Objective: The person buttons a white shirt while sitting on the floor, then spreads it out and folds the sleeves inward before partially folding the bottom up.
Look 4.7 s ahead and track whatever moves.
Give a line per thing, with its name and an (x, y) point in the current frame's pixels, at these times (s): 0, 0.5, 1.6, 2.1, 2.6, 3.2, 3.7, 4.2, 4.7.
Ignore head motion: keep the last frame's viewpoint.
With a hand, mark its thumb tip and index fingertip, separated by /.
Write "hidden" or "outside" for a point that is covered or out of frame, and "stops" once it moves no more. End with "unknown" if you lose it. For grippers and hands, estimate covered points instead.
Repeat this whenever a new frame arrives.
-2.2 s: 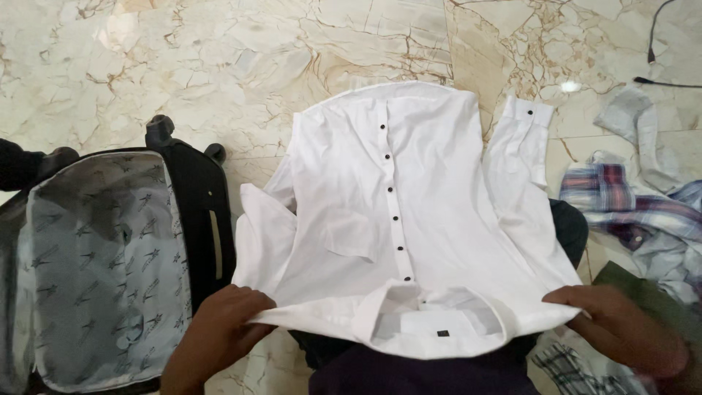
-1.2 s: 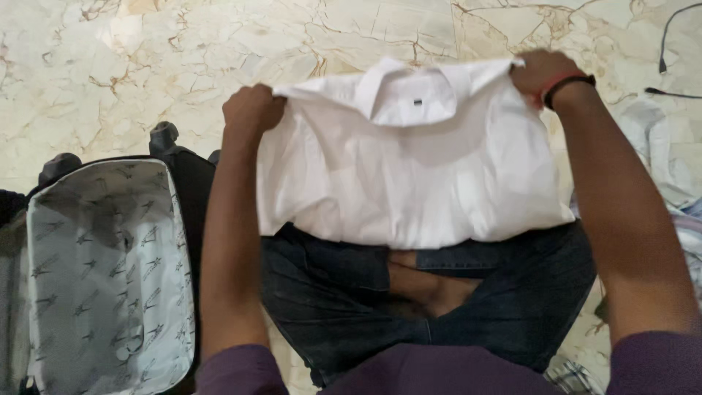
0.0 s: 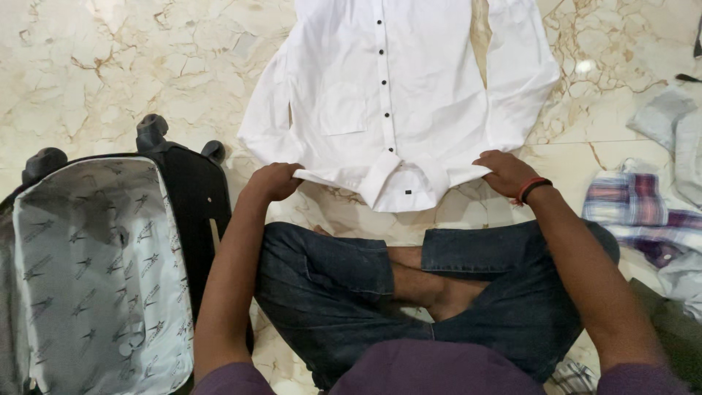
white button-up shirt: (389, 77) (391, 80) (347, 142) (324, 170) (433, 90) (431, 96) (424, 90) (415, 96) (414, 106)
left hand: (300, 181)/(301, 171) (294, 168)/(293, 159) (191, 128)/(201, 122) (113, 13)/(118, 5) (426, 32)/outside (337, 168)/(326, 152) (325, 94)/(322, 93) (289, 158)/(291, 151) (277, 171)/(284, 169)
right hand: (486, 176)/(476, 164) (481, 176)/(474, 164) (349, 259)/(333, 249) (310, 247)/(295, 240) (536, 111)/(525, 98) (582, 136)/(597, 125) (425, 220)/(417, 186) (464, 161)/(468, 155) (530, 204)/(532, 198)

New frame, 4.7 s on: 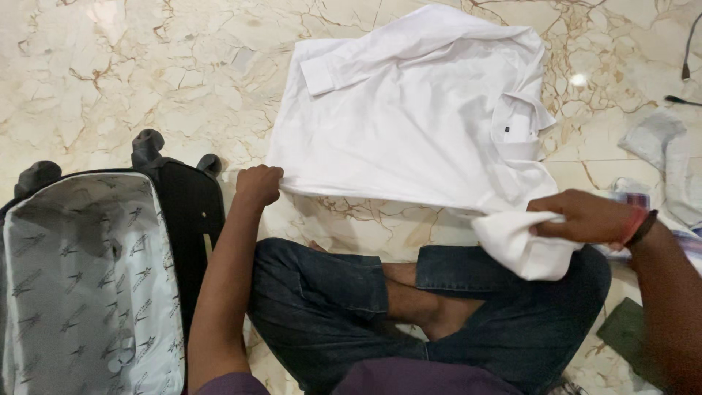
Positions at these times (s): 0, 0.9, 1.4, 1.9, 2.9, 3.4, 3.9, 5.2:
white button-up shirt: (411, 123) (411, 167) (417, 177) (411, 180) (435, 178) (432, 180) (433, 181) (411, 179)
left hand: (269, 185)/(276, 182) (223, 219)/(233, 210) (267, 171)/(248, 160) (285, 160)/(253, 155) (348, 167)/(325, 151) (388, 176)/(376, 155) (391, 182)/(378, 167) (256, 169)/(239, 172)
right hand: (529, 229)/(531, 222) (558, 328)/(538, 294) (437, 235)/(429, 214) (429, 199)/(430, 193) (423, 210)/(422, 201) stops

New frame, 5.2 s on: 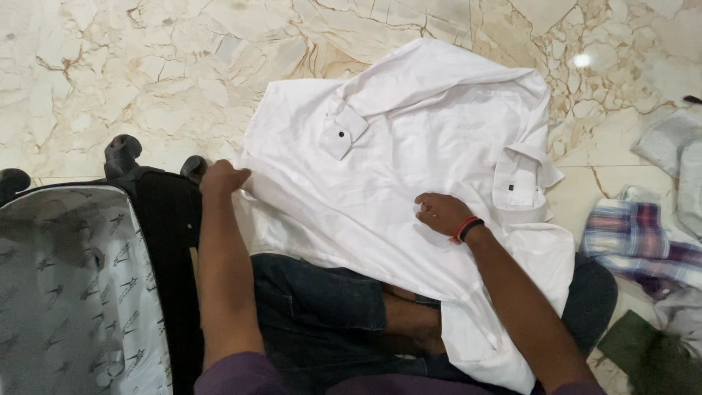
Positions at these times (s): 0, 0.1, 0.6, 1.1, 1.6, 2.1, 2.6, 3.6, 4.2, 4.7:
white button-up shirt: (406, 181) (405, 179) (409, 179) (406, 180) (407, 182) (401, 182) (406, 185) (395, 152) (378, 103) (396, 111)
left hand: (245, 170)/(228, 172) (255, 174)/(232, 171) (279, 237)/(269, 234) (223, 236)/(216, 239) (266, 198)/(251, 187) (310, 156)/(296, 127) (308, 130)/(289, 105) (294, 64)/(292, 60) (313, 147)/(298, 113) (279, 203)/(278, 201)
right hand: (419, 214)/(418, 205) (420, 214)/(418, 204) (421, 213)/(420, 203) (422, 211)/(422, 202) (432, 166)/(433, 154) (388, 131)/(385, 117) (562, 21)/(608, 10) (516, 10)/(515, 11) (455, 118)/(463, 78) (493, 205)/(509, 167)

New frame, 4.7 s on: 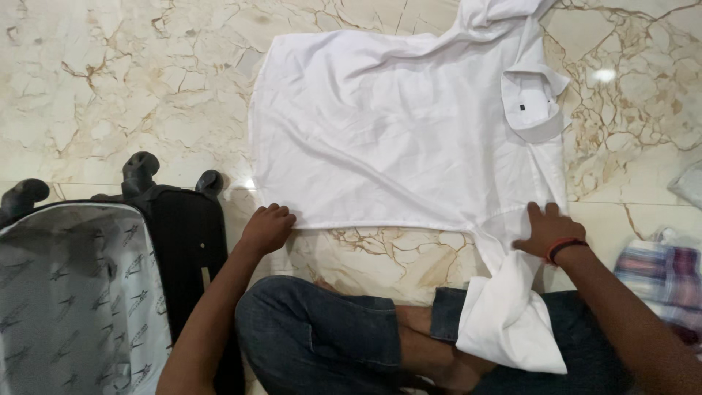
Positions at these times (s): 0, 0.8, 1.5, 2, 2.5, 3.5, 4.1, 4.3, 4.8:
white button-up shirt: (415, 137) (410, 147) (399, 164) (399, 172) (395, 167) (401, 187) (418, 182) (417, 187) (412, 193)
left hand: (287, 228)/(286, 226) (267, 231)/(273, 227) (254, 252)/(257, 251) (253, 258)/(256, 256) (255, 261)/(256, 258) (283, 202)/(281, 188) (307, 173)/(295, 151) (303, 159)/(291, 147) (335, 112)/(329, 97)
right hand: (513, 246)/(532, 205) (514, 328)/(504, 303) (535, 318)/(523, 291) (520, 287)/(512, 260) (507, 281)/(498, 267) (507, 186)/(509, 172) (613, 168)/(620, 162) (616, 146)/(619, 137) (512, 96)/(517, 86)

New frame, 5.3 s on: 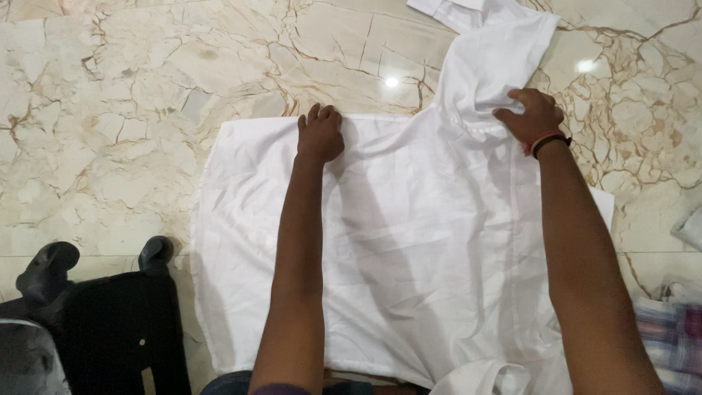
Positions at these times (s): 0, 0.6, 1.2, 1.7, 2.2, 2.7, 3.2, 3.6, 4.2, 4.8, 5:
white button-up shirt: (397, 241) (398, 240) (396, 234) (398, 236) (397, 234) (399, 229) (397, 227) (395, 224) (395, 233) stops
left hand: (335, 130)/(337, 118) (319, 137)/(327, 123) (303, 140)/(279, 115) (251, 165)/(220, 154) (242, 164)/(221, 152) (247, 157)/(209, 145) (380, 169)/(359, 134) (375, 176)/(348, 139) (401, 129)/(395, 115) (410, 117)/(396, 93) (408, 124)/(391, 93)
right hand: (494, 114)/(507, 99) (538, 85)/(554, 74) (510, 129)/(549, 93) (564, 135)/(569, 129) (558, 136)/(562, 129) (580, 115)/(570, 109) (425, 160)/(441, 127) (427, 165)/(452, 130) (456, 167)/(472, 140) (453, 159)/(450, 160) (448, 158)/(455, 144)

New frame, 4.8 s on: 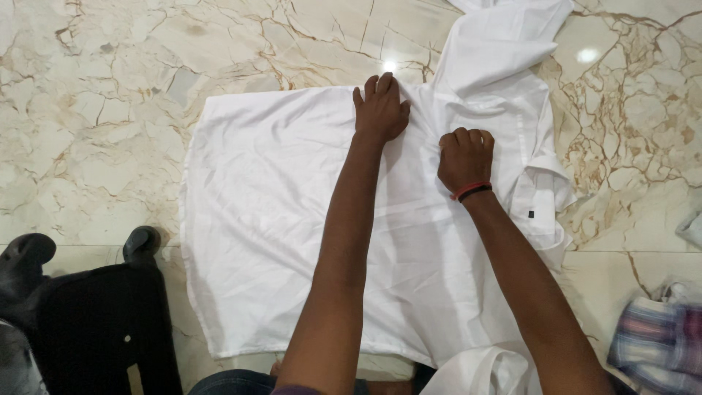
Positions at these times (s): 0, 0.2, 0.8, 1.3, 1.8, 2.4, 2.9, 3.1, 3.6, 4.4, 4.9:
white button-up shirt: (386, 219) (389, 218) (386, 215) (386, 212) (391, 208) (387, 204) (392, 202) (394, 203) (413, 208) (418, 203) (418, 203)
left hand: (405, 104)/(392, 80) (403, 110)/(386, 79) (294, 146)/(263, 125) (379, 188)/(357, 157) (313, 186)/(281, 160) (313, 182)/(281, 154) (356, 209)/(329, 182) (328, 210)/(292, 191) (320, 214)/(285, 194) (379, 262)/(359, 223) (371, 264)/(350, 225)
right hand: (448, 146)/(445, 147) (443, 145)/(450, 131) (491, 143)/(522, 116) (385, 192)/(399, 159) (454, 167)/(480, 137) (455, 154)/(482, 125) (390, 211)/(403, 180) (457, 202)/(480, 174) (579, 213)/(613, 201) (479, 256)/(487, 225) (518, 248)/(540, 229)

